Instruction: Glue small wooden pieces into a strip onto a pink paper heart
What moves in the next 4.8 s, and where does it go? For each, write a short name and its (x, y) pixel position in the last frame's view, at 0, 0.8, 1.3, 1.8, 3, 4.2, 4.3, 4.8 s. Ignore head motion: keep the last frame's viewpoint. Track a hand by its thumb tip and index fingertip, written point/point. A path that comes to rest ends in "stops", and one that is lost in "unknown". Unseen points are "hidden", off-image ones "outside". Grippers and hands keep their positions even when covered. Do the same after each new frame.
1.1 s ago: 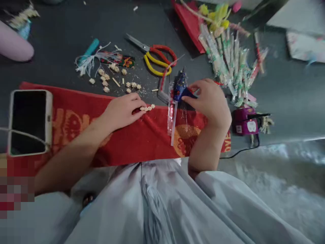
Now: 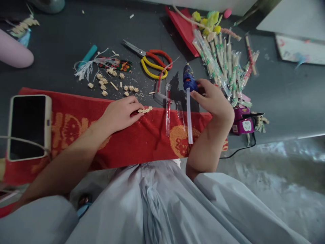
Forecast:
blue hot glue gun: (189, 82) (188, 81) (196, 80) hidden (171, 85) (171, 84) (171, 83) (179, 78)
small wooden piece: (150, 108) (150, 108) (150, 108) (150, 108) (150, 108) (148, 105) (146, 103) (137, 95)
left hand: (140, 111)/(142, 109) (140, 111)/(142, 110) (142, 113)/(142, 109) (141, 112)/(142, 109) (146, 113)/(144, 108) (146, 107)/(148, 103) (144, 106)/(147, 101) (137, 98)/(137, 95)
right hand: (189, 93)/(189, 87) (187, 93)/(186, 86) (192, 90)/(193, 96) unknown

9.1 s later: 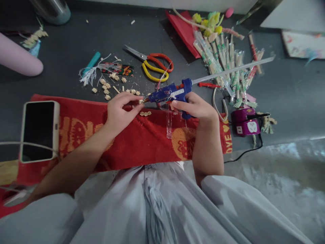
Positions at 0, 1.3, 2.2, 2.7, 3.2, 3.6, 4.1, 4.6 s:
blue hot glue gun: (173, 92) (175, 91) (187, 90) (184, 93) (187, 94) stops
small wooden piece: (141, 102) (141, 101) (141, 101) (145, 105) (147, 108) (148, 109) (154, 112) (153, 112)
left hand: (141, 104)/(143, 99) (141, 103)/(142, 98) (143, 105)/(144, 98) (146, 108)/(147, 102) (150, 111)/(149, 104) (149, 112)/(149, 103) (148, 116)/(148, 112) (149, 116)/(148, 115)
right hand: (166, 103)/(173, 111) (170, 101)/(176, 109) (195, 96)/(190, 87) (191, 98)/(183, 86) (145, 108)/(150, 113) (144, 112)/(151, 114) (154, 111)/(157, 116) (156, 110)/(157, 116)

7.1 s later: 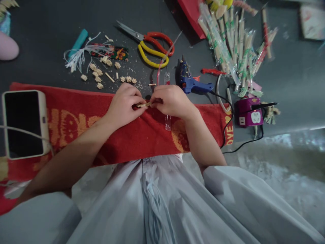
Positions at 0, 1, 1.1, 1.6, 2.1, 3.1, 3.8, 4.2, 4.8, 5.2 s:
strip of glued wooden pieces: (143, 106) (143, 105) (143, 105) (143, 105) (142, 106) (142, 105) (143, 104) (143, 105) (143, 97) (144, 101)
small wooden piece: (148, 104) (148, 105) (149, 104) (149, 104) (147, 105) (147, 105) (149, 103) (150, 103) (149, 96) (150, 101)
left hand: (146, 104)/(144, 106) (145, 105)/(144, 106) (145, 105)/(144, 106) (145, 106)/(144, 106) (145, 105)/(144, 107) (144, 106)/(143, 106) (145, 107)/(144, 104) (140, 106)/(139, 105) (141, 98)/(140, 98) (141, 103)/(141, 101)
right hand: (155, 103)/(150, 105) (155, 103)/(150, 105) (156, 103)/(151, 105) (155, 103)/(150, 106) (154, 103)/(150, 106) (154, 103)/(151, 106) (154, 103)/(149, 104) (154, 103)/(150, 104) (154, 98)/(148, 98) (155, 101)/(150, 102)

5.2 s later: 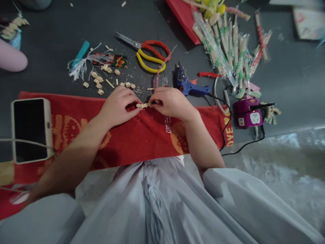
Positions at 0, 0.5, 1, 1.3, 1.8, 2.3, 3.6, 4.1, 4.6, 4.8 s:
right hand: (154, 104)/(149, 106) (153, 105)/(149, 108) (153, 106)/(148, 110) (157, 105)/(151, 104) (154, 104)/(150, 108) (161, 98)/(159, 105) (153, 107)/(148, 107) stops

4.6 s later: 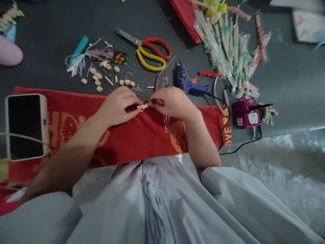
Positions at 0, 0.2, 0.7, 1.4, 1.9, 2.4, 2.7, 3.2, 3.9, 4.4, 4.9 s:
left hand: (141, 108)/(141, 107) (141, 110)/(141, 107) (140, 109)/(140, 108) (140, 109)/(139, 108) (140, 109)/(139, 108) (140, 109)/(139, 108) (140, 109)/(139, 109) (130, 101)/(134, 105) (124, 99)/(126, 106) (126, 99)/(127, 107) (128, 101)/(130, 107)
right hand: (155, 104)/(149, 105) (155, 104)/(149, 105) (157, 104)/(150, 103) (162, 106)/(151, 108) (166, 104)/(157, 108) (166, 106)/(159, 111) (166, 105)/(160, 110) (166, 98)/(159, 103) (164, 100)/(156, 103) (155, 105)/(149, 103) (155, 105)/(150, 103)

